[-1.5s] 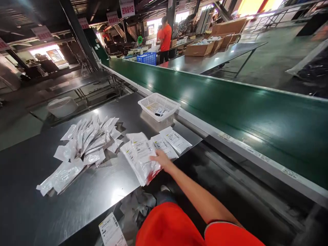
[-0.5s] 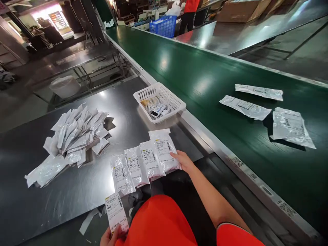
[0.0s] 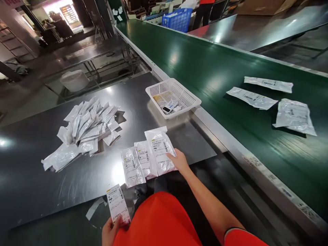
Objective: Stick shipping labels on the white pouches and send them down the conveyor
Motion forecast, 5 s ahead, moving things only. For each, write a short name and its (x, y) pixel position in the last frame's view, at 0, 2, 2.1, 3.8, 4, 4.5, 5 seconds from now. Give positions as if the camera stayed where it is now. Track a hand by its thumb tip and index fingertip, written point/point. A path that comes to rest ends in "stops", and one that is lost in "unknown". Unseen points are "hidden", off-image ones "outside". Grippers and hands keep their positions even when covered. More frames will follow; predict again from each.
strip of shipping labels: (118, 204) (107, 189) (107, 189) (38, 228) (64, 215) (98, 201) (104, 195)
bunch of four labelled white pouches: (151, 156) (136, 113) stops
white pouch: hidden hidden hidden (103, 164) (95, 178) (100, 178) (94, 173)
white pouch: hidden hidden hidden hidden hidden (101, 147) (119, 165)
left hand: (120, 215)/(121, 217) (106, 205)/(111, 200) (105, 206)/(111, 200) (24, 228)/(29, 233) (62, 209)/(68, 208) (94, 200)/(98, 198) (101, 193)/(106, 191)

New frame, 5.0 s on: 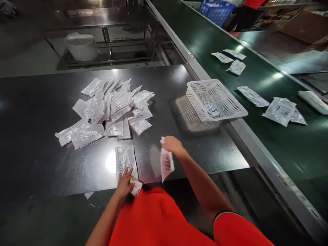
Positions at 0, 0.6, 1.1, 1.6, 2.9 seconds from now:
strip of shipping labels: (136, 187) (129, 190) (127, 191) (127, 192) (125, 188)
white pouch: (126, 162) (118, 165) (103, 171) stops
white pouch: (167, 162) (135, 162) (123, 165) stops
white pouch: (141, 126) (141, 126) (141, 126) (143, 138) (139, 157)
left hand: (132, 184)/(136, 182) (124, 188)/(127, 188) (121, 191)/(126, 185) (123, 191)/(127, 188) (123, 186)/(125, 184)
right hand: (163, 144)/(163, 144) (137, 175)/(138, 163) (143, 135)/(144, 128) (148, 140)/(147, 142) (136, 163)/(136, 159)

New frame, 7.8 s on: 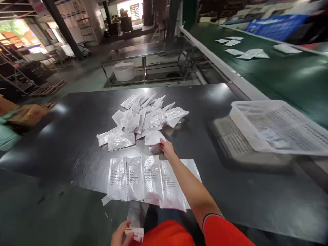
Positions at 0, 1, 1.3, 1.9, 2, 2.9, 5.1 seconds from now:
strip of shipping labels: (135, 234) (171, 232) (178, 233) (185, 242) outside (208, 227) outside
white pouch: (155, 139) (224, 178) (231, 183) (250, 208) (235, 205) (225, 187) (225, 187)
white pouch: hidden (245, 178) (249, 179) (258, 175) (258, 175) (273, 182) (255, 197)
left hand: (132, 229)/(132, 223) (170, 230)/(164, 221) (177, 231)/(169, 222) (183, 239)/(175, 230) (185, 240)/(178, 231) (202, 219)/(204, 222) unknown
right hand: (158, 136)/(160, 140) (223, 183)/(227, 174) (243, 196)/(241, 183) (229, 229)/(226, 209) (224, 230)/(216, 211) (248, 180)/(254, 173) (268, 235)/(264, 237)

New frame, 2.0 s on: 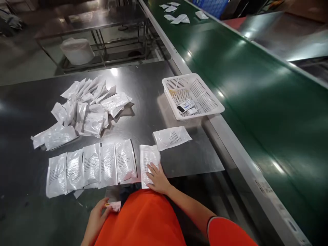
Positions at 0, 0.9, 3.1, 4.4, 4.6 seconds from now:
strip of shipping labels: (114, 206) (134, 186) (160, 196) (149, 187) (146, 189)
white pouch: (150, 165) (143, 154) stops
white pouch: (172, 137) (179, 140) (164, 154) stops
shipping label: hidden hidden (158, 192) (165, 155) (165, 155)
left hand: (110, 204)/(110, 198) (130, 182)/(132, 184) unknown
right hand: (146, 184)/(145, 172) (168, 142)/(173, 136) (160, 179)/(159, 180) (149, 170)/(145, 165) (143, 180)/(141, 178)

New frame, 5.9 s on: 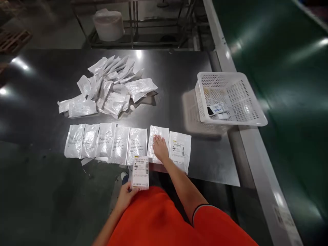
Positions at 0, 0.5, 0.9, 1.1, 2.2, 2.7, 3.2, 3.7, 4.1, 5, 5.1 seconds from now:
strip of shipping labels: (140, 172) (128, 177) (134, 165) (133, 170) (105, 180) (105, 174) (110, 164) (117, 169) (105, 171) (90, 163) (93, 162)
shipping label: (140, 171) (129, 176) (134, 160) (136, 147) (140, 147) stops
shipping label: hidden hidden hidden (132, 169) (103, 177) (103, 172) (108, 163) (122, 144) stops
shipping label: hidden hidden hidden hidden hidden hidden hidden (117, 167) (104, 170) (87, 163) (90, 161)
left hand: (139, 187)/(140, 184) (124, 189)/(126, 179) (130, 162)/(133, 167) (131, 172)/(132, 176) (101, 193)/(107, 191) (102, 185)/(109, 184) unknown
right hand: (153, 145)/(153, 139) (130, 167)/(132, 164) (134, 146)/(134, 150) (136, 136)/(136, 138) (108, 159)/(110, 156) (120, 151)/(122, 143) (110, 159)/(112, 158) (124, 134)/(126, 134) (117, 149)/(120, 140) (91, 156)/(92, 157) (93, 151)/(94, 153)

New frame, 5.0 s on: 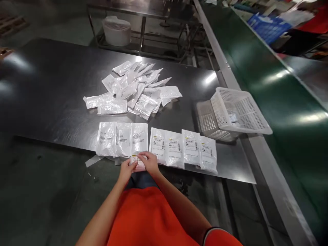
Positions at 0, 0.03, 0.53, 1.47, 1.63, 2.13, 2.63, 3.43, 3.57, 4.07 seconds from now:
strip of shipping labels: (137, 163) (139, 162) (138, 170) (116, 154) (117, 151) (119, 157) (114, 161) (107, 166) (103, 163) (106, 155)
white pouch: (123, 139) (123, 139) (123, 139) (129, 135) stops
shipping label: (137, 162) (139, 161) (140, 140) (144, 140) stops
shipping label: hidden hidden (138, 167) (116, 152) (117, 149) (119, 156) (127, 140) (129, 139) (129, 139) (126, 137)
left hand: (138, 161)/(138, 161) (137, 159)/(138, 161) (138, 179)/(138, 182) (110, 160)/(112, 160) (113, 161)/(115, 158) (117, 152)/(115, 151) unknown
right hand: (139, 155)/(138, 156) (139, 151)/(138, 153) (138, 133)/(139, 128) (125, 148)/(125, 139) (128, 141)/(126, 137) (121, 148)/(119, 150) (129, 131)/(129, 134) (121, 141)/(124, 132) (121, 145)/(124, 136) (120, 145)/(118, 145)

